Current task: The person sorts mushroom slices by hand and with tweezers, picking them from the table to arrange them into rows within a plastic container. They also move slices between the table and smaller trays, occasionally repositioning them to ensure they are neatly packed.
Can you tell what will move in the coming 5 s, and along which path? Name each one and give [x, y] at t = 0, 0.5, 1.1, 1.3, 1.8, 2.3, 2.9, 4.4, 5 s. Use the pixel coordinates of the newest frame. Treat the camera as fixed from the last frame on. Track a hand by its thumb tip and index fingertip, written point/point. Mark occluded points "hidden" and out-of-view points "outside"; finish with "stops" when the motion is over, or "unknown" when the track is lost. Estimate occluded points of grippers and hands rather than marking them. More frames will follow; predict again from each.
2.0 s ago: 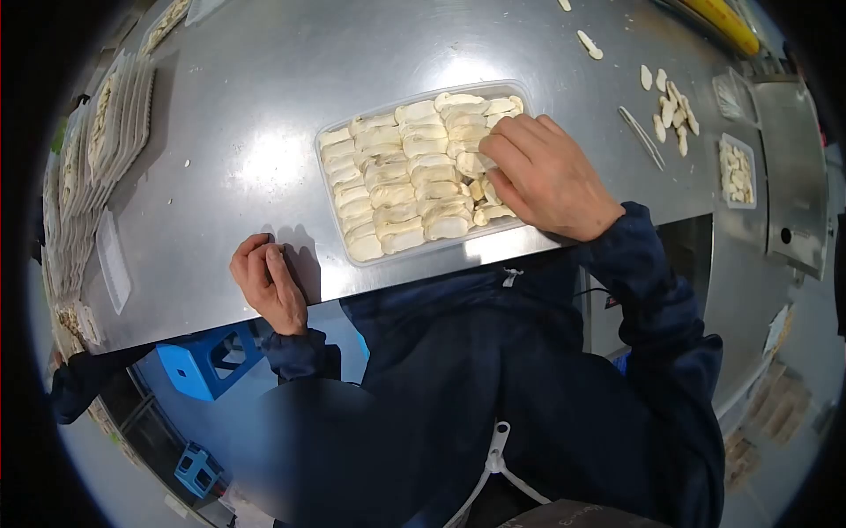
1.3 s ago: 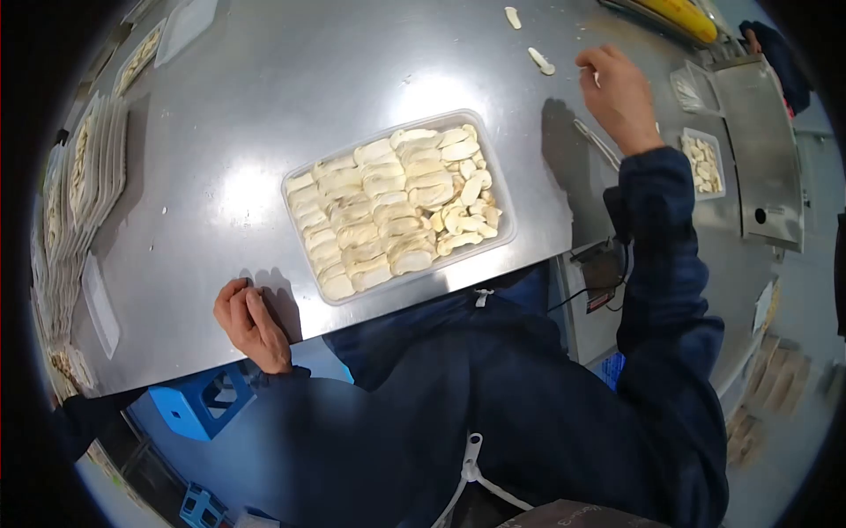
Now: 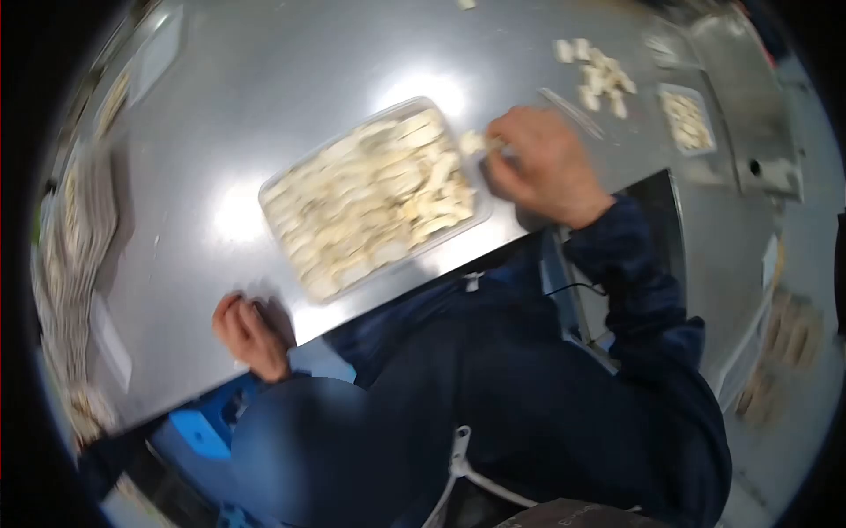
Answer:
mushroom slice with rounded cap: [478, 143] [588, 141] [580, 145] stops
small pale mushroom slice: hidden hidden hidden hidden [688, 132] [631, 98] [401, 218] hidden hidden
left hand: [241, 305]/[245, 300] [237, 306]/[237, 296] [237, 306]/[234, 298] [236, 306]/[234, 298] [240, 304]/[246, 303] [240, 303]/[247, 303] [240, 306]/[245, 306] [234, 304]/[239, 302] [260, 297]/[244, 295]
right hand: [500, 153]/[502, 138] [612, 147]/[615, 135] [688, 142]/[685, 131] [686, 142]/[684, 132] [690, 139]/[689, 132] [655, 110]/[643, 90] [412, 195]/[402, 198] [686, 118]/[683, 107] [702, 117]/[700, 113]

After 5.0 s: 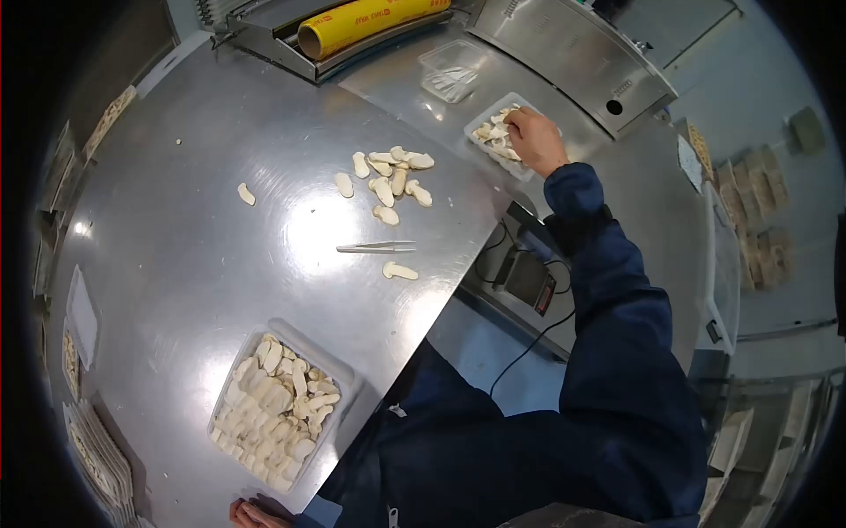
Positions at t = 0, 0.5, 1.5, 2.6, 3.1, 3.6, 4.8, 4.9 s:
mushroom slice with rounded cap: [399, 271] [399, 271] [399, 271] [399, 271] [399, 271] [399, 270] [286, 405] [288, 405]
narrow white mushroom slice: [506, 121] [347, 290] [297, 406] [284, 428] [297, 419] stops
right hand: [511, 127]/[509, 123] [364, 294]/[351, 285] [293, 404]/[284, 407] [273, 413]/[266, 426] [304, 390]/[287, 394] [407, 283]/[408, 266] [294, 407]/[285, 406] [294, 407]/[285, 405]

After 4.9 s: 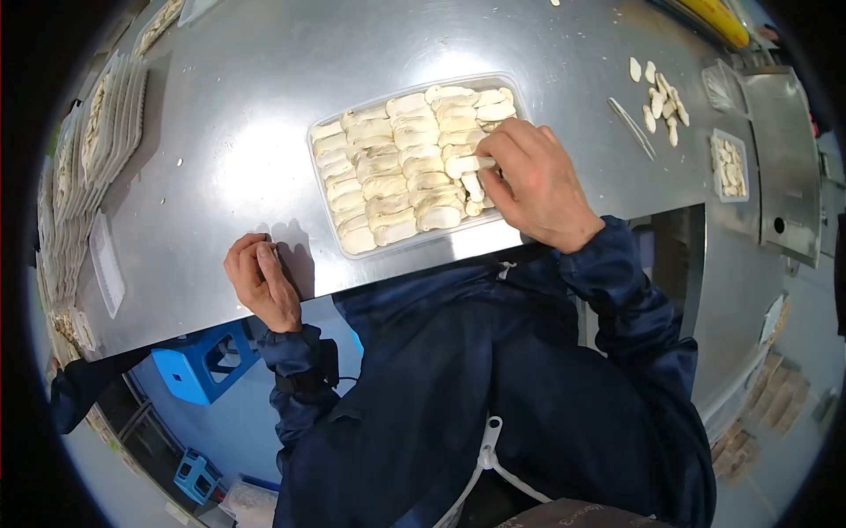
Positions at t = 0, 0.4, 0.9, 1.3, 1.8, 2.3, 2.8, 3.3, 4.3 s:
curved mushroom slice: [555, 1] [555, 1] outside [507, 66] [466, 178] [473, 176] [473, 176] [473, 176] hidden
broad oval mushroom slice: [634, 69] [634, 69] [634, 69] [634, 69] [634, 69] [634, 69] [636, 65] [745, 108] [475, 187]
right hand: [491, 170]/[492, 159] [579, 99]/[574, 82] outside [532, 71]/[528, 54] [495, 178]/[492, 168] [627, 111]/[628, 96] [631, 67]/[647, 77] [735, 118]/[741, 118] [498, 200]/[503, 184]

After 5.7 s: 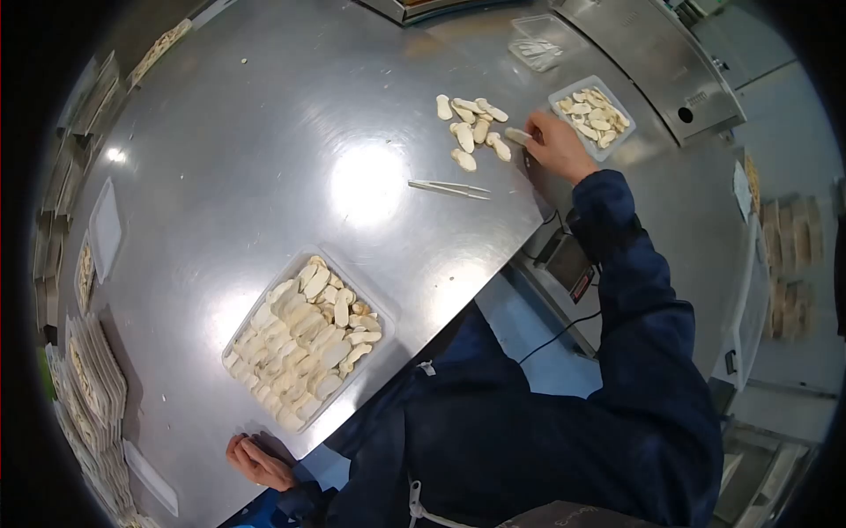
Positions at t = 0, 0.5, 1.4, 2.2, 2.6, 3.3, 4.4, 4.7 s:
slim mushroom slice: [517, 135] hidden hidden [543, 137] stops
brown-edged mushroom slice: [498, 145] [506, 143] [525, 144] stops
wide cream mushroom slice: hidden hidden [497, 108] [457, 232] [456, 246] stops
cream mushroom slice: [464, 160] [464, 160] [464, 160] [464, 160] [464, 160] [464, 160] [501, 176] [513, 194]
right hand: [528, 139]/[531, 131] [510, 150]/[509, 135] [507, 114]/[511, 109] [466, 248]/[467, 231] [476, 257]/[473, 241] [534, 152]/[526, 137] [503, 179]/[506, 167] [518, 199]/[520, 185]

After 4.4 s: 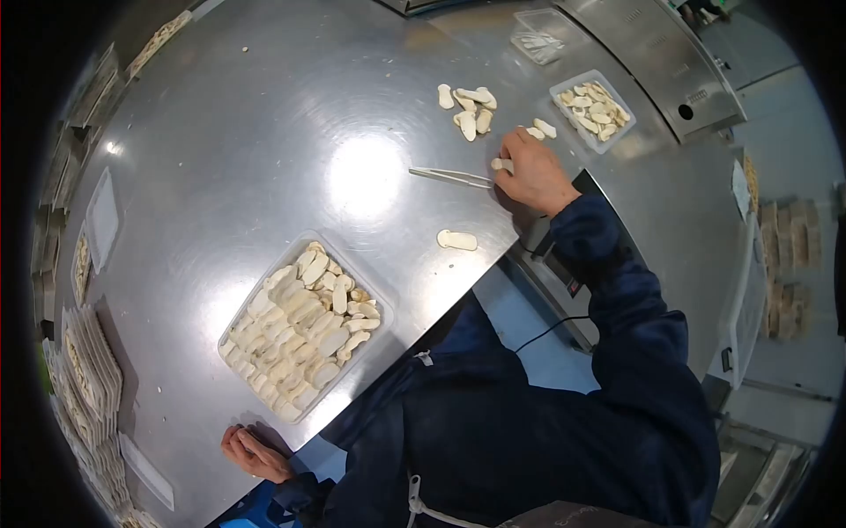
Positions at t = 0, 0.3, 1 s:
wide cream mushroom slice: [457, 240] [457, 240] [416, 285]
cream mushroom slice: [502, 165] [514, 183] [399, 298]
right hand: [504, 168]/[507, 156] [519, 188]/[521, 175] [419, 300]/[410, 286]

